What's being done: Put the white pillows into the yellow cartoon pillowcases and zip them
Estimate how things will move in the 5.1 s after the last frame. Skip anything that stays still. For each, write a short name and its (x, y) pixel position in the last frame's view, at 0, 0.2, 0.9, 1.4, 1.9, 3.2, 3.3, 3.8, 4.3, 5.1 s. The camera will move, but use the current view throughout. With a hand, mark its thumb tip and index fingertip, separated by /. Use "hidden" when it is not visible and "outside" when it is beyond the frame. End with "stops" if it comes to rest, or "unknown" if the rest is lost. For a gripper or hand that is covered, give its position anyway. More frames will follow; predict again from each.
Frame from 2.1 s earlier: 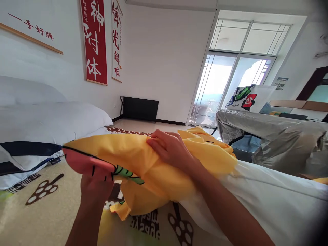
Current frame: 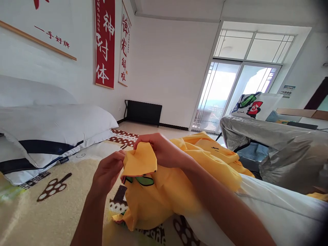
yellow cartoon pillowcase: (164, 184) (165, 186) (163, 185) (170, 189) (170, 191) (168, 191) (168, 191) (168, 190) (162, 184) (161, 181)
left hand: (125, 165)/(126, 163) (124, 170)/(125, 165) (119, 166)/(121, 160) (127, 164)/(128, 166) (133, 169)/(131, 174) (131, 168)/(130, 160) (132, 170)/(132, 163) (132, 168)/(127, 173) (114, 158)/(115, 155) (112, 146)/(111, 143)
right hand: (140, 154)/(138, 155) (139, 152)/(138, 156) (144, 149)/(148, 151) (137, 164)/(137, 163) (140, 166)/(141, 170) (147, 152)/(140, 153) (147, 153)/(140, 154) (139, 159)/(142, 163) (153, 165)/(170, 163) (201, 190)/(194, 167)

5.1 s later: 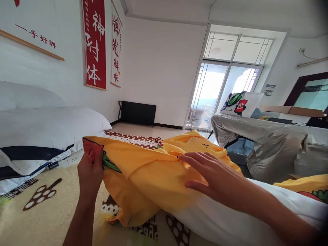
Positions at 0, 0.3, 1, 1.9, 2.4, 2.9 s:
yellow cartoon pillowcase: (151, 179) (147, 174) (108, 142) (124, 200) (133, 206) (129, 209)
white pillow: (231, 215) (236, 213) (282, 198) (242, 226) (226, 220) (224, 221)
left hand: (102, 148)/(101, 146) (108, 147)/(107, 143) (91, 72)/(78, 76) (160, 150)/(161, 147) (175, 154)/(177, 153) (142, 177)/(143, 176)
right hand: (186, 185)/(181, 163) (228, 206)/(226, 178) (242, 127)/(243, 118) (187, 185)/(178, 180) (184, 166)/(182, 169) (186, 168)/(182, 168)

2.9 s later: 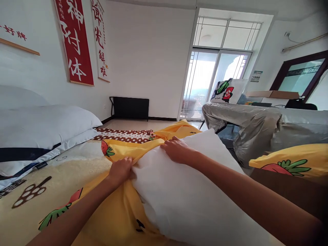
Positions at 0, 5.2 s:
yellow cartoon pillowcase: (115, 195) (137, 92)
white pillow: (192, 191) (143, 157)
left hand: (128, 166)/(129, 165) (77, 157)/(77, 161)
right hand: (166, 153)/(164, 154) (160, 148)/(154, 141)

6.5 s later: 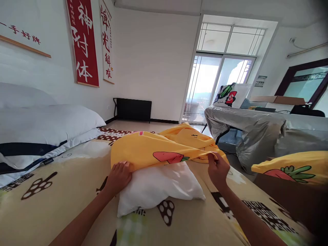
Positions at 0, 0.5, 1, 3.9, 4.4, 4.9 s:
yellow cartoon pillowcase: (151, 149) (164, 142) (159, 170) (151, 135) (142, 137) (140, 138)
left hand: (129, 170)/(129, 165) (113, 141)/(117, 139) (122, 204)/(117, 212) (74, 121)/(90, 123) (128, 142)/(126, 140) (108, 175)/(109, 169)
right hand: (208, 153)/(206, 156) (206, 149)/(207, 154) (222, 188)/(225, 191) (193, 126)/(189, 128) (154, 148)/(154, 145) unknown

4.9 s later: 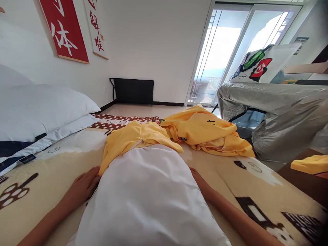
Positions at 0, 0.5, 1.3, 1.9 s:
white pillow: (149, 195) (143, 182) (146, 153) (143, 172)
left hand: (99, 179)/(102, 169) (89, 205)/(93, 179) (57, 136)/(50, 135) (150, 168)/(146, 177)

